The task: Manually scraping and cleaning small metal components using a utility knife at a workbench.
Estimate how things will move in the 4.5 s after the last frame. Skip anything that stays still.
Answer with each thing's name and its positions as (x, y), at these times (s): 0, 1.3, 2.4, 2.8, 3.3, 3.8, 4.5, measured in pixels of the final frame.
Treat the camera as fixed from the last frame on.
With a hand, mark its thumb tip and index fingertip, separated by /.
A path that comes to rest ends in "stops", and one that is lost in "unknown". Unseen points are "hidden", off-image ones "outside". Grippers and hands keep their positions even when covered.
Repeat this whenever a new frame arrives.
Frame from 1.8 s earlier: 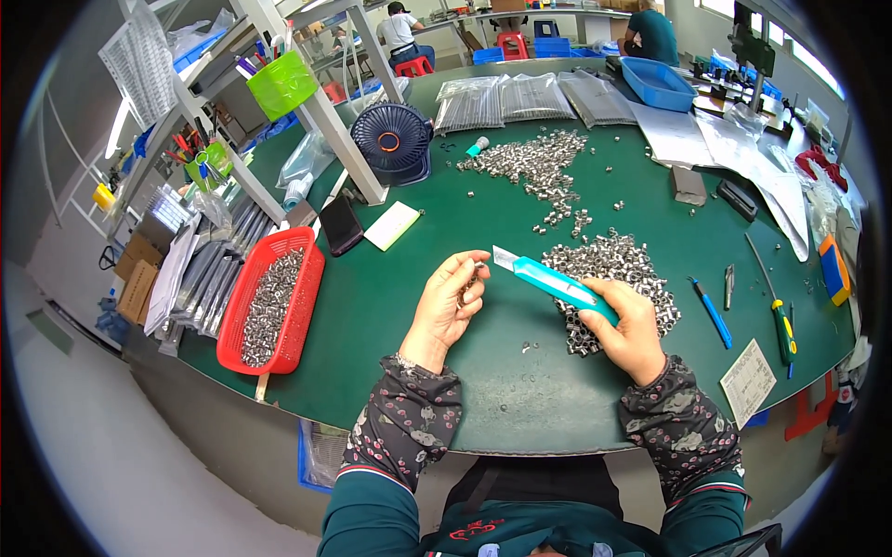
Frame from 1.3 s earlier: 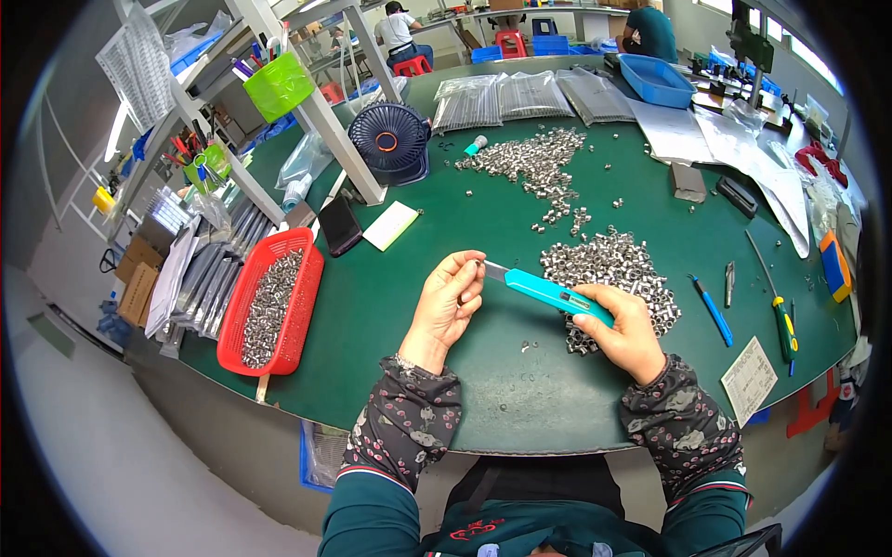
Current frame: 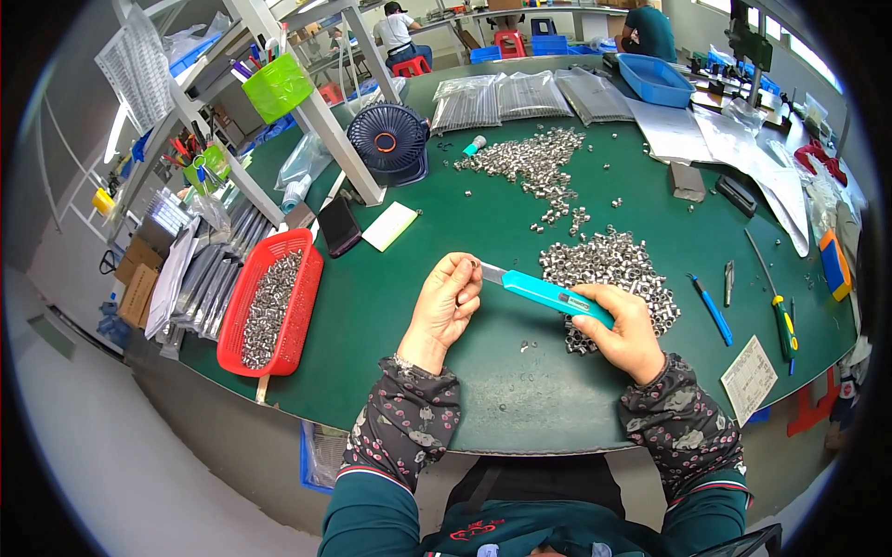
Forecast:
teal utility knife: (548, 295) (571, 265) (548, 300) (546, 301) (544, 298) (548, 279) (544, 299)
left hand: (462, 262)/(472, 261) (566, 356)/(563, 344) (469, 262)/(480, 269) (466, 261)/(476, 276) (467, 257)/(475, 280) (457, 254)/(475, 259) (465, 258)/(479, 267)
right hand: (577, 323)/(577, 290) (592, 297)/(598, 266) (576, 327)/(573, 299) (577, 323)/(577, 295) (579, 322)/(579, 291) (584, 312)/(581, 280) (574, 327)/(571, 295)

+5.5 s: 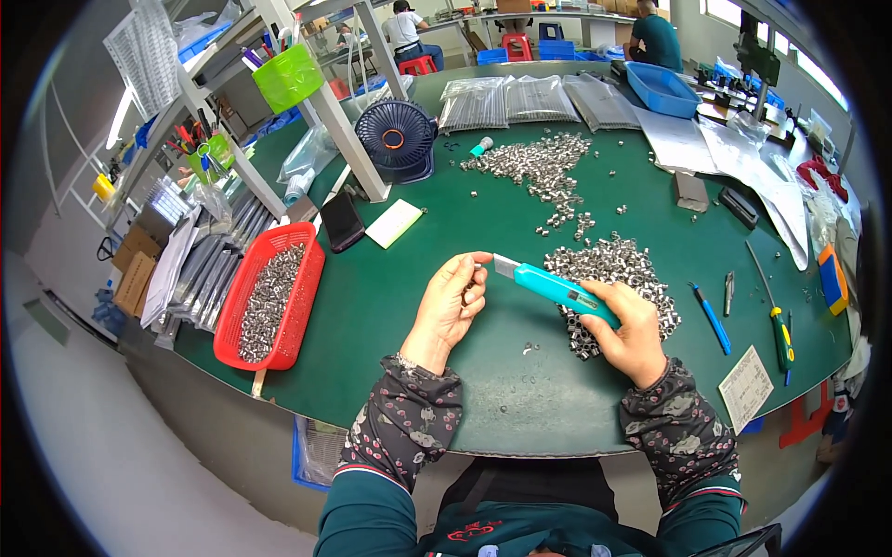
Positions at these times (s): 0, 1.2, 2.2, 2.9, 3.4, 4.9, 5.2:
teal utility knife: (557, 290) (578, 271) (563, 287) (546, 298) (549, 299) (557, 296) (560, 297)
left hand: (468, 256)/(484, 259) (467, 257)/(486, 275) (473, 263)/(486, 262) (481, 265)/(485, 259) (479, 265)/(484, 259) (473, 262)/(480, 260) (483, 267)/(490, 265)
right hand: (586, 320)/(588, 286) (600, 306)/(605, 274) (587, 316)/(589, 283) (582, 321)/(571, 308) (577, 323)/(572, 303) (586, 322)/(581, 298) (591, 319)/(583, 298)

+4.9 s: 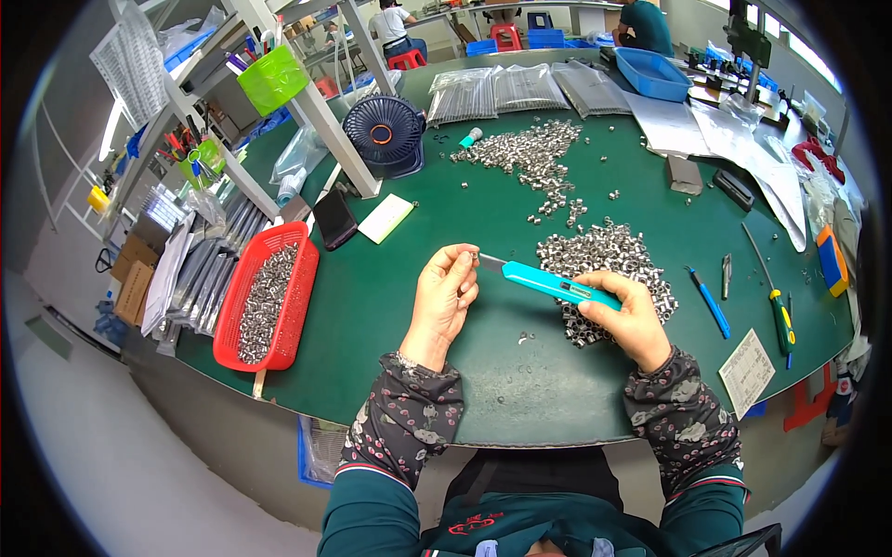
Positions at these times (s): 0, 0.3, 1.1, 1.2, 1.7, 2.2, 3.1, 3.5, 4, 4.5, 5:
teal utility knife: (551, 284) (554, 286) (554, 271) (553, 270) (542, 285) (541, 287) (556, 262) (564, 263) (560, 283) (664, 277) (644, 254)
handful of small metal parts: (472, 256) (479, 265) (469, 260) (469, 259) (480, 269) (467, 267) (278, 249) (266, 292) hidden hidden hidden
left hand: (465, 253)/(473, 251) (475, 258)/(483, 256) (455, 250)/(470, 258) (457, 249)/(469, 258) (480, 257)/(480, 260) (456, 247)/(473, 262) (243, 224)/(274, 215) (233, 269)/(255, 261) (326, 454)/(312, 438) (453, 383)/(457, 344) (561, 331)/(560, 321)
right hand: (581, 309)/(575, 286) (586, 307)/(577, 286) (591, 299)/(589, 268) (591, 299)/(589, 268) (580, 311)/(577, 279) (580, 313)/(575, 279) (595, 290)/(594, 261) (592, 291)/(596, 262) (579, 341)/(582, 319) (652, 329)/(642, 303) (632, 302)/(629, 294)

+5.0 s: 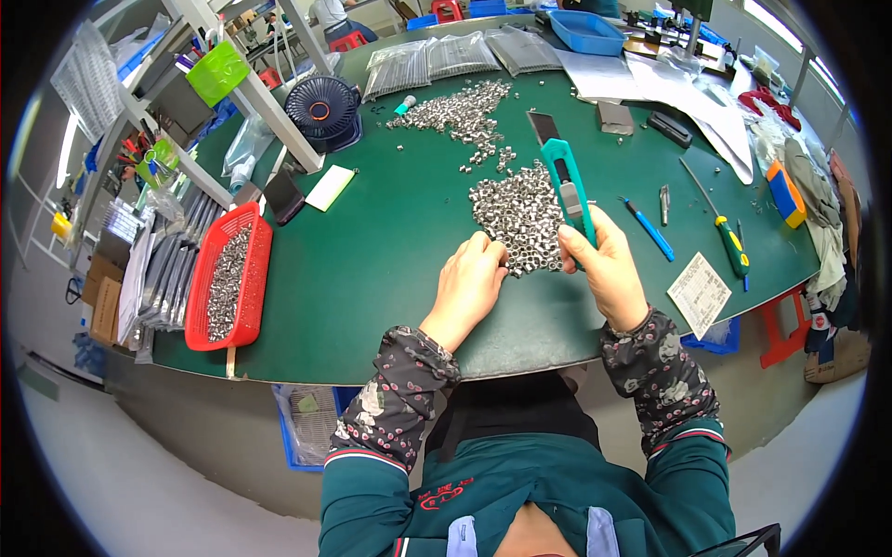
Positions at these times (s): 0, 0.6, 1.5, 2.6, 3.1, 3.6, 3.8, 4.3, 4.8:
teal utility knife: (567, 184) (485, 211) (480, 245) (480, 243) (485, 226) (485, 227) (482, 234) (476, 245) (476, 245)
small metal ring parts: (500, 262) (412, 227) (421, 234) (417, 241) (408, 234) (409, 227) (410, 228) stops
left hand: (504, 271)/(500, 261) (411, 227)/(412, 218) (413, 228)/(420, 231) (409, 222)/(419, 241) (399, 220)/(413, 241) (404, 226)/(407, 216) (404, 226)/(409, 219) (408, 226)/(413, 222) (407, 227)/(417, 232)
right hand: (561, 229)/(558, 223) (505, 236)/(499, 212) (495, 258)/(501, 245) (500, 258)/(501, 230) (510, 243)/(508, 209) (512, 248)/(506, 219) (506, 254)/(505, 226) (500, 260)/(498, 241) (500, 259)/(498, 239)

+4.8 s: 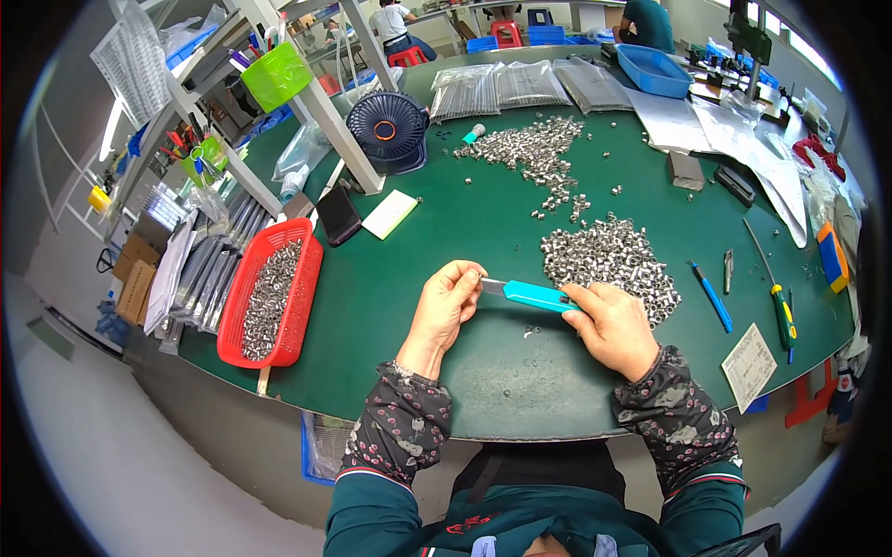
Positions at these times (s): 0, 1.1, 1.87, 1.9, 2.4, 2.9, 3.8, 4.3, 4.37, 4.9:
teal utility knife: (544, 298) (543, 302) (545, 297) (545, 297) (548, 273) (560, 274) (554, 285) (549, 291) stops
small metal ring parts: (479, 277) (476, 294) (477, 274) (478, 273) (466, 268) (476, 259) (472, 261) (478, 269) stops
left hand: (474, 270)/(483, 275) (478, 274)/(475, 297) (469, 268)/(475, 266) (470, 268)/(475, 265) (460, 264)/(470, 263) (471, 257)/(471, 248) (470, 261)/(473, 252) (471, 267)/(471, 260) stops
right hand: (566, 316)/(567, 294) (570, 320)/(569, 291) (570, 315)/(568, 292) (569, 315)/(567, 293) (578, 298)/(580, 267) (591, 298)/(587, 265) (581, 306)/(581, 277) (571, 314)/(574, 287) stops

